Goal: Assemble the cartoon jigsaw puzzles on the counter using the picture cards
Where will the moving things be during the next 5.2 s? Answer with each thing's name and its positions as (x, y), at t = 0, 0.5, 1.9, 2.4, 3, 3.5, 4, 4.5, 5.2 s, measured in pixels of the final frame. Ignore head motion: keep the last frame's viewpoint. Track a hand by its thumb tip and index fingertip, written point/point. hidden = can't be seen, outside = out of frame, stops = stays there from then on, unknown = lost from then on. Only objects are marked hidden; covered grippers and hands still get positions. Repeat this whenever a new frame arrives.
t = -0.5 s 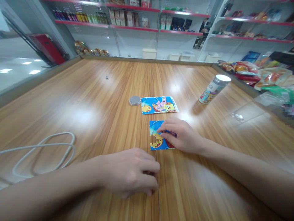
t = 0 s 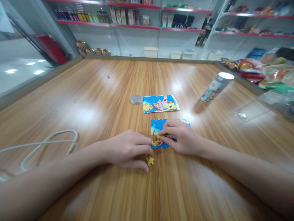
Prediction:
yellow jigsaw piece: (160, 136) (159, 136) (154, 136) (154, 136) (154, 134) (154, 135) hidden hidden hidden
yellow jigsaw piece with red and green marks: (150, 161) (148, 161) (146, 161) (146, 161) (146, 161) (146, 161) (152, 165) (160, 138) (158, 138)
left hand: (149, 171)/(152, 158) (147, 166)/(147, 160) (157, 148)/(157, 134) (156, 149)/(158, 135) (156, 149)/(159, 129) (154, 144)/(156, 134) (148, 142)/(157, 140) stops
right hand: (162, 138)/(159, 137) (162, 135)/(162, 136) (156, 138)/(154, 135) (156, 136)/(154, 137) (157, 133)/(155, 133) (159, 135)/(155, 136) (153, 169)/(155, 167) (165, 139)/(165, 141) (161, 135)/(161, 136)

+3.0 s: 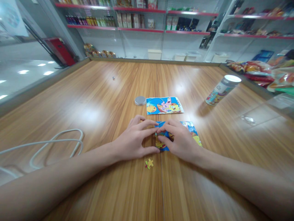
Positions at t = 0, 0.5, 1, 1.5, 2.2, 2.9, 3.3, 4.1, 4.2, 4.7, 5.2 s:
assembled blue cartoon jigsaw puzzle: (173, 135) (173, 135) (173, 135) (173, 135) (173, 135) (173, 135) (173, 135) (177, 133) (175, 132) (176, 138) (166, 130)
yellow jigsaw piece with red and green marks: (149, 163) (149, 163) (156, 168) (163, 140) (161, 140) hidden hidden hidden hidden hidden hidden
left hand: (159, 151)/(162, 131) (157, 146)/(159, 136) (151, 143)/(161, 143) (150, 144)/(161, 144) (150, 144)/(161, 144) (157, 155)/(169, 140) (155, 152)/(166, 141) (166, 139)/(171, 127) (167, 140)/(172, 127) (163, 148)/(165, 128) (158, 127)/(157, 110)
right hand: (161, 136)/(158, 135) (162, 137)/(159, 138) (156, 171)/(158, 170) (169, 142)/(169, 143) (164, 137)/(165, 139) (160, 144)/(161, 124) (161, 146)/(165, 124) (169, 138)/(172, 121) (171, 137)/(172, 121) (182, 139)/(182, 124) (171, 135)/(174, 118)

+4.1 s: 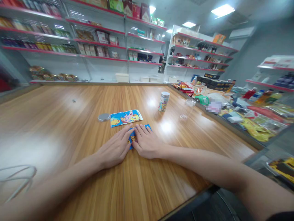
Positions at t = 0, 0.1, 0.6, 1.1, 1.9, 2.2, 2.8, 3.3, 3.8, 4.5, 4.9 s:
assembled blue cartoon jigsaw puzzle: (136, 135) (135, 136) (135, 138) (128, 133) (144, 120) (147, 114) (156, 108) (157, 108) (167, 110) stops
cartoon picture card: (126, 118) (126, 118) (126, 118) (126, 118) (141, 108) (144, 104) (151, 100) stops
cartoon-labelled puzzle tube: (164, 102) (164, 102) (164, 102) (164, 102) (164, 102) (164, 102) (156, 120) (113, 119) (120, 118) (133, 125) (136, 120)
round silver lid: (165, 93) (165, 93) (165, 93) (165, 93) (165, 93) (165, 95) (157, 113) (112, 112) (112, 110) (118, 125) (115, 125)
left hand: (131, 144)/(134, 133) (132, 145)/(136, 133) (128, 152)/(129, 135) (124, 137)/(122, 123) (142, 121)/(139, 112) (145, 115)/(142, 108) (148, 102)/(151, 102) (124, 122)/(122, 120) (123, 121)/(129, 124) (117, 119)/(120, 129) (114, 117)/(118, 123)
right hand: (132, 142)/(135, 128) (134, 141)/(135, 128) (143, 140)/(144, 129) (134, 139)/(137, 125) (155, 117)/(157, 111) (158, 108)/(166, 103) (151, 127)/(154, 122) (143, 111)/(144, 105) (144, 117)/(145, 108) (137, 130)/(135, 121) (142, 124)/(143, 115)

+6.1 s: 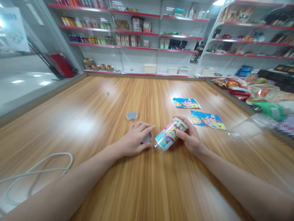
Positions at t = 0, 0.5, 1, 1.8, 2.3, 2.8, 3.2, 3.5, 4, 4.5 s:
cartoon-labelled puzzle tube: (170, 135) (166, 137) (170, 134) (182, 123) (171, 134) (173, 126) (168, 130) (168, 132) (166, 136) (166, 136)
round silver lid: (147, 138) (136, 128) stops
pile of colourful jigsaw pieces: hidden (148, 152) (153, 153) stops
left hand: (153, 144)/(156, 127) (157, 168)/(163, 133) (156, 172)/(164, 133) (155, 171)/(163, 131) (156, 173)/(164, 136) (156, 166)/(160, 133) (154, 144)/(158, 134) (154, 145)/(158, 137) (152, 141)/(158, 141) (153, 140)/(156, 142)
right hand: (176, 132)/(175, 118) (171, 140)/(173, 118) (177, 129)/(176, 118) (188, 115)/(182, 116) (178, 131)/(179, 116) (182, 124)/(181, 115) (175, 133)/(176, 120) (170, 136)/(172, 127) (168, 139)/(172, 131) (168, 139)/(172, 131)

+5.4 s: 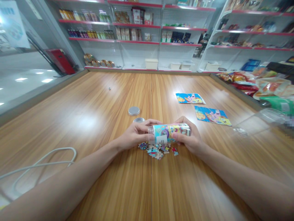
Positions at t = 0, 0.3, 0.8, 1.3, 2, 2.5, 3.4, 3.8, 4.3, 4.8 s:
cartoon-labelled puzzle tube: (170, 133) (169, 133) (169, 131) (174, 129) (176, 128) (175, 128) (176, 127) (175, 130) (173, 130) (171, 127)
left hand: (155, 138)/(160, 138) (156, 136)/(158, 138) (153, 133)/(154, 136) (160, 136)/(160, 141) (164, 143)/(165, 142) (164, 139)/(167, 140) (161, 138)/(160, 139) (164, 140)/(160, 143) (161, 137)/(162, 140) (160, 136)/(161, 138)
right hand: (172, 135)/(175, 129) (171, 137)/(175, 128) (173, 135)/(176, 126) (175, 140)/(168, 122) (174, 127)/(172, 125) (173, 129)/(172, 127) (174, 131)/(173, 127) (172, 131)/(171, 129) (170, 131)/(170, 127) (173, 130)/(169, 128)

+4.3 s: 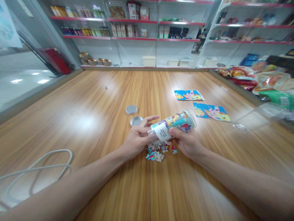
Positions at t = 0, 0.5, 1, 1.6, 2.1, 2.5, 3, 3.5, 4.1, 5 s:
cartoon-labelled puzzle tube: (172, 128) (169, 126) (170, 128) (164, 127) (164, 128) (163, 138) (164, 137) (165, 145) (159, 126) (155, 129)
left hand: (159, 136)/(160, 138) (158, 135)/(159, 136) (161, 142)/(161, 141) (155, 133)/(157, 130) (154, 132)/(155, 134) (164, 142)/(166, 147) (163, 141)/(163, 148) unknown
right hand: (169, 129)/(168, 125) (171, 128)/(167, 126) (170, 134)/(169, 128) (172, 130)/(173, 118) (174, 130)/(175, 120) (160, 141)/(158, 124) (162, 140)/(161, 127) (157, 155)/(164, 126) (167, 132)/(172, 115) (170, 131)/(167, 133)

